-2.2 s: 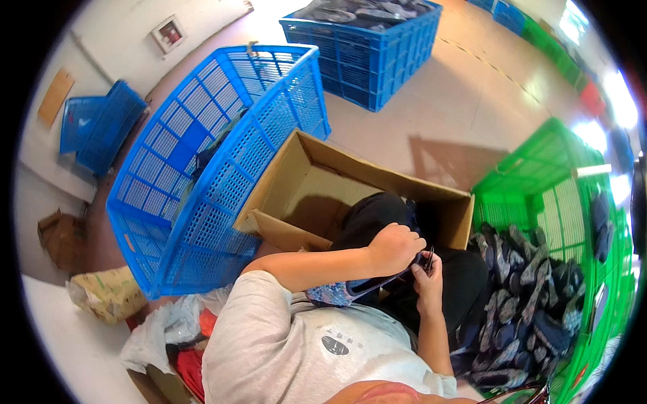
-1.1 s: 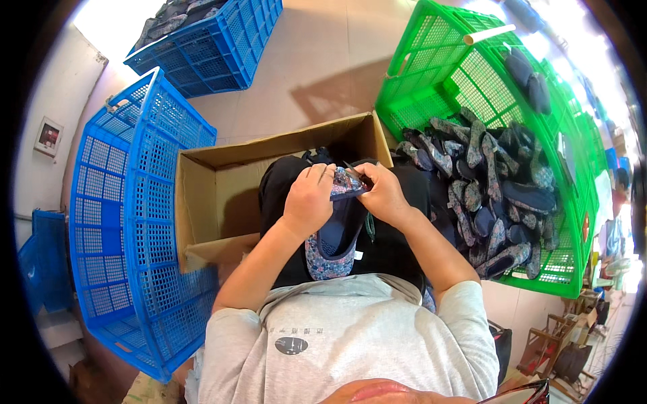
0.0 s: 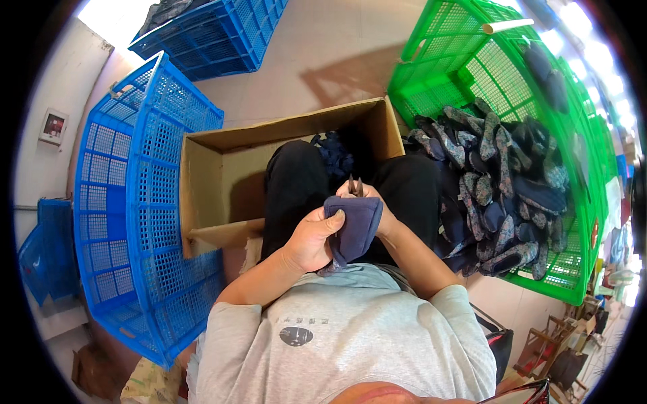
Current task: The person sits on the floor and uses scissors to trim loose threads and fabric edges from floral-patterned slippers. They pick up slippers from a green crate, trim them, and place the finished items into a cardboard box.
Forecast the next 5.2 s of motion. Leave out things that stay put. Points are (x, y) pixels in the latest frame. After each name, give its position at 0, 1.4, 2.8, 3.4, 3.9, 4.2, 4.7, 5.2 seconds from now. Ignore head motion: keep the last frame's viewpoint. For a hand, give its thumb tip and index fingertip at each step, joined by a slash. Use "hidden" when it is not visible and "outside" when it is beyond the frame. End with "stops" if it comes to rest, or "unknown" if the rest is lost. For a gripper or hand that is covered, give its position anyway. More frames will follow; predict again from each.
navy slipper with floral lining: (352, 228) (303, 213) (260, 186) (274, 186) (273, 187) (274, 188) (273, 189) (269, 196)
small black scissors: (355, 188) (360, 195) (342, 203) (353, 191) stops
left hand: (334, 211)/(355, 210) (280, 191)/(282, 184) (238, 175)/(238, 178) (273, 184)/(269, 182) (284, 192)/(272, 178) (289, 193)/(276, 183) (297, 203)/(283, 194) (303, 218)/(291, 223)
right hand: (341, 194)/(341, 201) (339, 205)/(350, 186) (322, 224)/(322, 200) (332, 199)/(331, 192) (329, 199)/(329, 186) (325, 198)/(327, 184) (328, 188)/(332, 183) (336, 186)/(339, 191)

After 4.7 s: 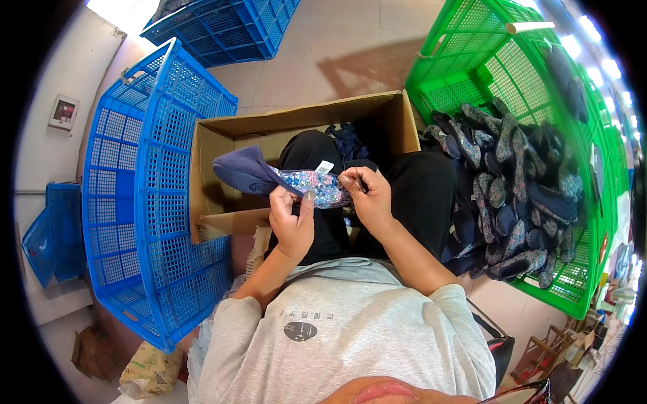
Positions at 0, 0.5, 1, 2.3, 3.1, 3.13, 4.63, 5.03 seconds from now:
navy slipper with floral lining: (283, 180) (279, 187) (265, 190) (270, 190) (270, 190) (270, 190) (272, 192) (268, 195)
small black scissors: (361, 185) (361, 186) (361, 192) (380, 180) (379, 178) (379, 177) (365, 174) (356, 171)
left hand: (308, 195)/(293, 185) (313, 211)/(300, 216) (328, 184)/(328, 181) (342, 196)/(340, 194) (346, 198)/(342, 198) (347, 198)/(342, 198) (341, 194)/(340, 195) (339, 193)/(338, 193)
right hand: (339, 181)/(344, 176) (348, 180)/(351, 185) (344, 187)/(350, 190) (362, 179)/(360, 181) (362, 176)/(360, 180) (362, 176)/(360, 180) (348, 176)/(346, 180) (343, 174)/(343, 178)

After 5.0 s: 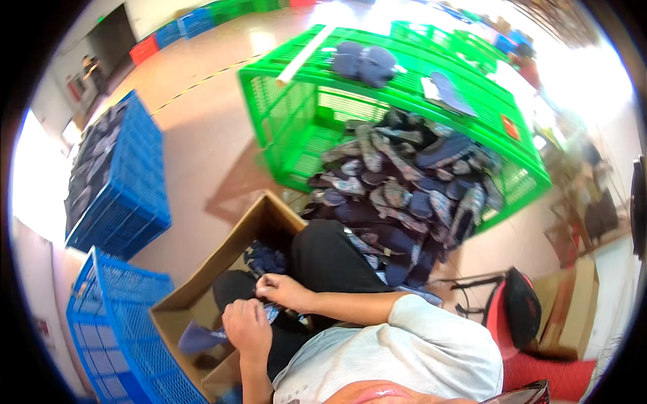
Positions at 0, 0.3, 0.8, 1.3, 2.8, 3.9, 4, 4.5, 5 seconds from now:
navy slipper with floral lining: (218, 335) (220, 332) (223, 329) (223, 327) (223, 327) stops
small black scissors: (265, 281) (278, 273) (282, 267) stops
right hand: (258, 289)/(261, 291) (268, 283)/(270, 285) (271, 276)/(275, 277) (273, 271)/(276, 274) (272, 276)/(274, 277) (275, 272)/(278, 273) stops

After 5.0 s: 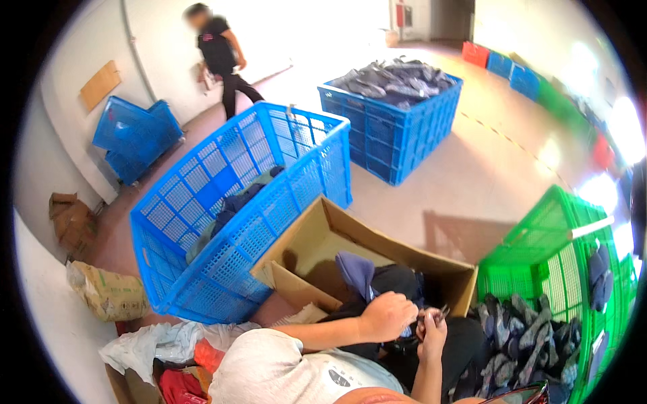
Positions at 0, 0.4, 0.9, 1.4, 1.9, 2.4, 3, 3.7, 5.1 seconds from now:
navy slipper with floral lining: (367, 290) (371, 293) (374, 290) (376, 289) (377, 283) (394, 302) (441, 304) (402, 323) (402, 303)
small black scissors: (440, 316) (427, 322) (410, 326) (409, 324) (408, 332) (418, 332) (476, 340) hidden (427, 292)
left hand: (412, 320)/(411, 318) (408, 313)/(409, 312) (408, 309)/(410, 307) (410, 309)/(412, 307) (428, 294)/(424, 292) (419, 270)/(423, 268) (438, 321)/(442, 307) (396, 314)/(396, 319) (391, 309)/(387, 301)
right hand: (431, 313)/(429, 314) (433, 323)/(427, 317) (406, 332)/(408, 327) (406, 327)/(407, 323) (388, 333)/(400, 320) (405, 326)/(405, 325) (463, 332)/(467, 329) (391, 347)/(402, 342) (410, 289)/(410, 287)

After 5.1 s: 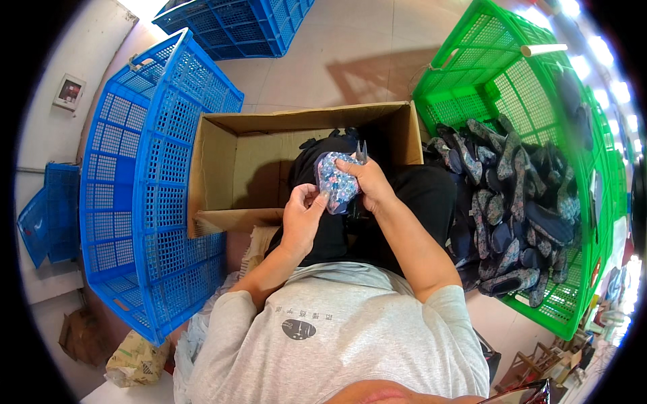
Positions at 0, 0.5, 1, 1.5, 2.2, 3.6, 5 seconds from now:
navy slipper with floral lining: (337, 182) (338, 180) (336, 187) (335, 194) (332, 196) (316, 181) (306, 208)
small black scissors: (361, 156) (368, 160) (371, 179) (361, 188) (361, 190) (348, 184) (359, 212)
left hand: (327, 195)/(318, 188) (332, 196)/(321, 186) (311, 197)/(310, 192) (321, 199)/(322, 179) (326, 204)/(326, 185) (302, 150)/(300, 146) (263, 159)/(264, 154)
right hand: (337, 162)/(338, 158) (344, 159)/(354, 163) (353, 175)/(356, 183) (340, 191)/(341, 195) (347, 200)/(350, 180) (339, 199)/(333, 179) (352, 212)/(346, 206)

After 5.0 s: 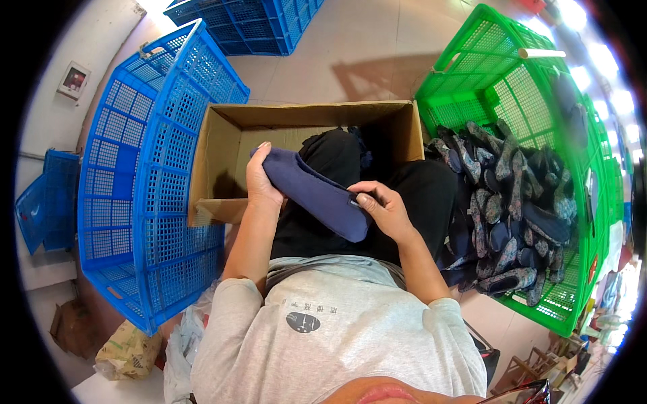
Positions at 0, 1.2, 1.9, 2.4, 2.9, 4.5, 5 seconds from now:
navy slipper with floral lining: (311, 194) (363, 173) (97, 149) hidden hidden hidden hidden
small black scissors: (364, 198) (424, 191) (434, 177) (478, 213) (456, 244) (479, 241) (479, 204)
floral-patterned slipper: hidden hidden hidden hidden (435, 222) (463, 204) (430, 159)
left hand: (271, 146)/(272, 141) (315, 166)/(326, 171) (218, 147)/(216, 133) (305, 178)/(309, 169) (312, 168)/(312, 155) (313, 175)/(313, 160) (301, 170)/(303, 157)
right hand: (357, 197)/(351, 193) (442, 164)/(429, 165) (434, 159)/(427, 155) (470, 207)/(470, 199) (449, 237)/(453, 234) (466, 230)/(472, 230) (487, 190)/(483, 200)

